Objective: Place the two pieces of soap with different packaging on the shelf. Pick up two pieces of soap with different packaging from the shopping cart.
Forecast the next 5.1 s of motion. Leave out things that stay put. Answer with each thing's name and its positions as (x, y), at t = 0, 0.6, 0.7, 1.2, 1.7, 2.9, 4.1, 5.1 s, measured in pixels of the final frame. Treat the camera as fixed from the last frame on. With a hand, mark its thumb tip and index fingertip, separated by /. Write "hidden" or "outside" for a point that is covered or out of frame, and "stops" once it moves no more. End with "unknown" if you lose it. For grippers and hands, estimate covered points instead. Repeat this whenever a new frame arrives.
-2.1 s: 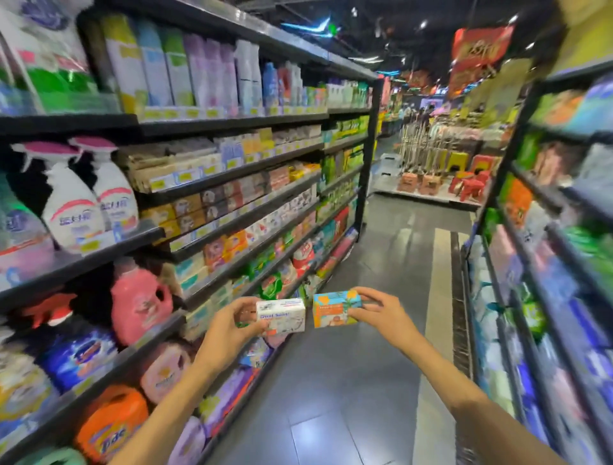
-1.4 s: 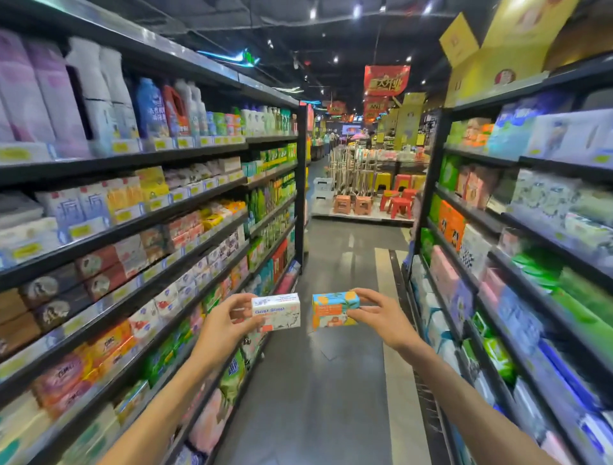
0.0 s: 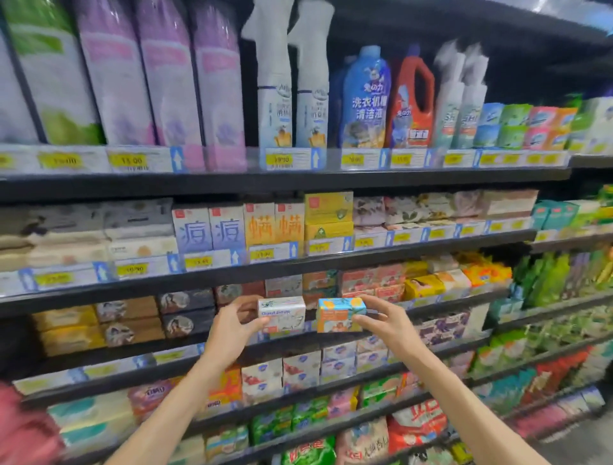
white Goat Soap box: (282, 314) (289, 305) (287, 307) (290, 309) (289, 309) (290, 308) (298, 311) hidden
orange and teal soap box: (340, 314) (330, 298) (329, 298) (327, 303) (326, 302) (325, 297) (335, 303) hidden
left hand: (268, 321)/(263, 303) (276, 308)/(265, 299) (275, 309)/(264, 300) (271, 312)/(265, 303) (271, 312)/(265, 302) (271, 312)/(266, 302) outside/(115, 460) unknown
right hand: (355, 316)/(358, 297) (341, 300)/(344, 287) (340, 299)/(343, 286) (337, 305)/(340, 289) (335, 306)/(345, 295) (320, 322)/(312, 313) (214, 414)/(198, 389) unknown

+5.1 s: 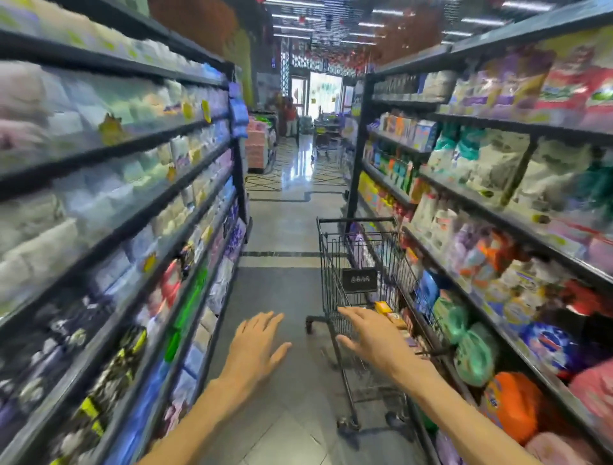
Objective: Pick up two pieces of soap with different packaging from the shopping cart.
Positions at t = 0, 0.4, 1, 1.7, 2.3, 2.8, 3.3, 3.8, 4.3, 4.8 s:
white Goat Soap box: (363, 313) (363, 313) (363, 313) (363, 313) (363, 313) (363, 313) (363, 313) (359, 313) (361, 308) (375, 293)
orange and teal soap box: (371, 327) (371, 327) (371, 327) (371, 327) (371, 327) (371, 327) (371, 327) (371, 327) (369, 326) (381, 317)
left hand: (287, 346)/(277, 328) (276, 280)/(267, 271) (304, 222)/(299, 226) (358, 226)/(363, 224) (366, 269)/(371, 269) (360, 308)/(364, 305) (361, 313)/(363, 306) (354, 310)/(359, 306) (357, 306)/(361, 302) (369, 289)/(375, 287)
right hand: (338, 336)/(339, 305) (306, 275)/(308, 256) (321, 226)/(327, 214) (372, 229)/(384, 224) (377, 272)/(389, 275) (369, 306)/(379, 310) (366, 310)/(374, 316) (371, 320)/(378, 332) (370, 324)/(376, 328) (378, 315)/(387, 319)

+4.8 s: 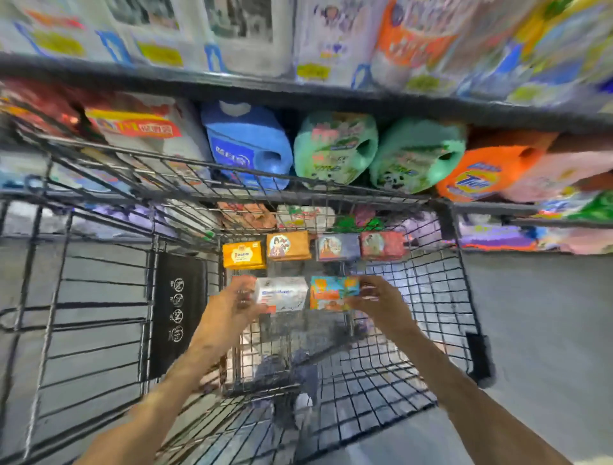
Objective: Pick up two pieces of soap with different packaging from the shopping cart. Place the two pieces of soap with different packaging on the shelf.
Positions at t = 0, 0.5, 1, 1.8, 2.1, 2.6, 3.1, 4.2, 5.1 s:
white Goat Soap box: (282, 293) (526, 303) hidden hidden hidden hidden outside outside outside
orange and teal soap box: (334, 293) (604, 325) hidden hidden hidden hidden outside outside outside
left hand: (268, 309)/(260, 288) (509, 323)/(479, 250) unknown
right hand: (350, 307)/(356, 287) outside unknown

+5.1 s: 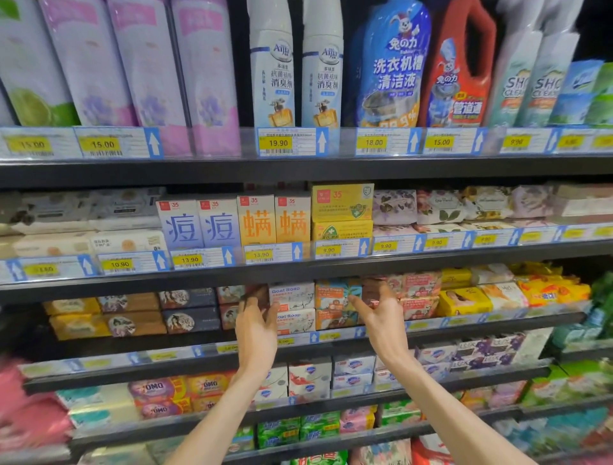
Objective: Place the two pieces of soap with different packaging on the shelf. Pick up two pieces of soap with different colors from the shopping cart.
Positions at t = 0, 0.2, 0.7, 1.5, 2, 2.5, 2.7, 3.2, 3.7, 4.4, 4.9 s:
left hand: (276, 303)/(268, 304) (274, 304)/(264, 301) (277, 302)/(269, 301) (275, 304)/(268, 297) (250, 320)/(249, 302) (102, 454)/(82, 417) outside unknown
right hand: (354, 294)/(375, 284) (352, 295)/(366, 290) (354, 292)/(365, 292) (334, 320)/(330, 299) (326, 329)/(318, 316) (189, 397)/(177, 375) outside/(57, 453) unknown

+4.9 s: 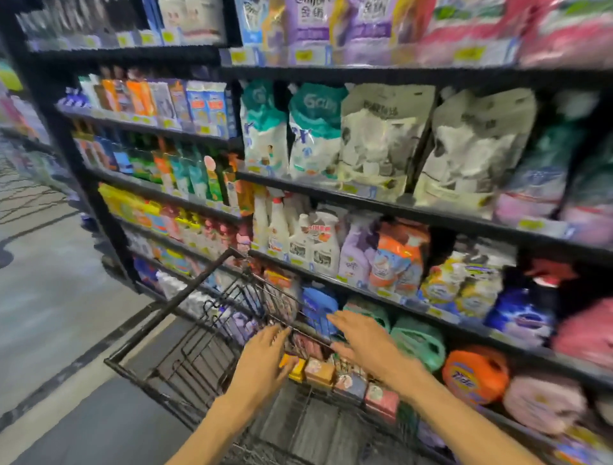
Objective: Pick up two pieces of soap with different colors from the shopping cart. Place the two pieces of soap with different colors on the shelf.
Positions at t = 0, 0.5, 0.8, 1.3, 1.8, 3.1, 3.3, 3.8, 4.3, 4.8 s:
dark blue soap box: (351, 385) (351, 385) (351, 385) (351, 385) (352, 385) (338, 383) (337, 379) (369, 351) (516, 364) outside
pinkish red soap box: (382, 400) (382, 400) (382, 400) (382, 400) (382, 400) (374, 400) (370, 399) (414, 383) outside outside
left hand: (296, 360)/(286, 339) (342, 347)/(337, 335) (346, 370)/(342, 354) (343, 387)/(341, 365) (345, 391)/(342, 372) (333, 386)/(332, 372) (327, 383)/(328, 370) (355, 350)/(359, 336) (488, 354)/(498, 335) outside
right hand: (333, 351)/(330, 321) (382, 354)/(385, 334) (378, 375)/(384, 362) (368, 407)/(373, 398) (372, 396)/(379, 390) (375, 398)/(377, 393) (369, 397)/(374, 393) (417, 388)/(428, 378) outside outside

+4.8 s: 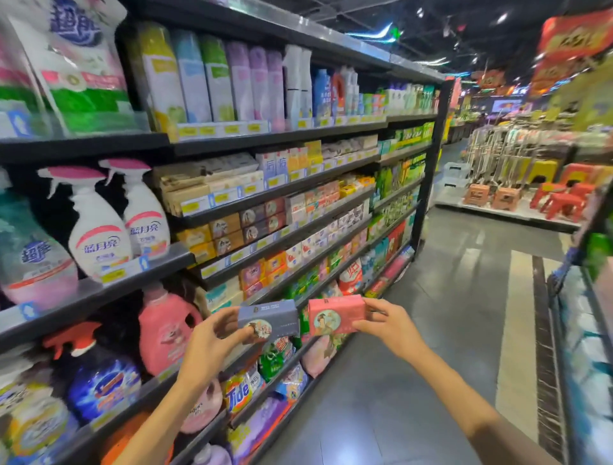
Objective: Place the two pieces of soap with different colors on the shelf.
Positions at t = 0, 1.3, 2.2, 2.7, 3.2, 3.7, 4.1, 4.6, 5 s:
dark blue soap box: (268, 320) (272, 215) (270, 222) stops
pinkish red soap box: (336, 315) (305, 214) (288, 215) stops
left hand: (251, 335)/(245, 314) (266, 219)/(251, 218) (260, 228)/(252, 228) (258, 230)/(250, 228) (258, 230)/(250, 228) (260, 230)/(250, 227) (260, 229)/(251, 227) (260, 231)/(251, 227) (260, 237)/(249, 234)
right hand: (355, 329)/(356, 304) (316, 216)/(313, 209) (297, 215)/(294, 210) (293, 219)/(290, 211) (294, 219)/(293, 212) (290, 219)/(291, 216) (288, 230)/(281, 228) (294, 224)/(289, 225) (283, 225)/(277, 226)

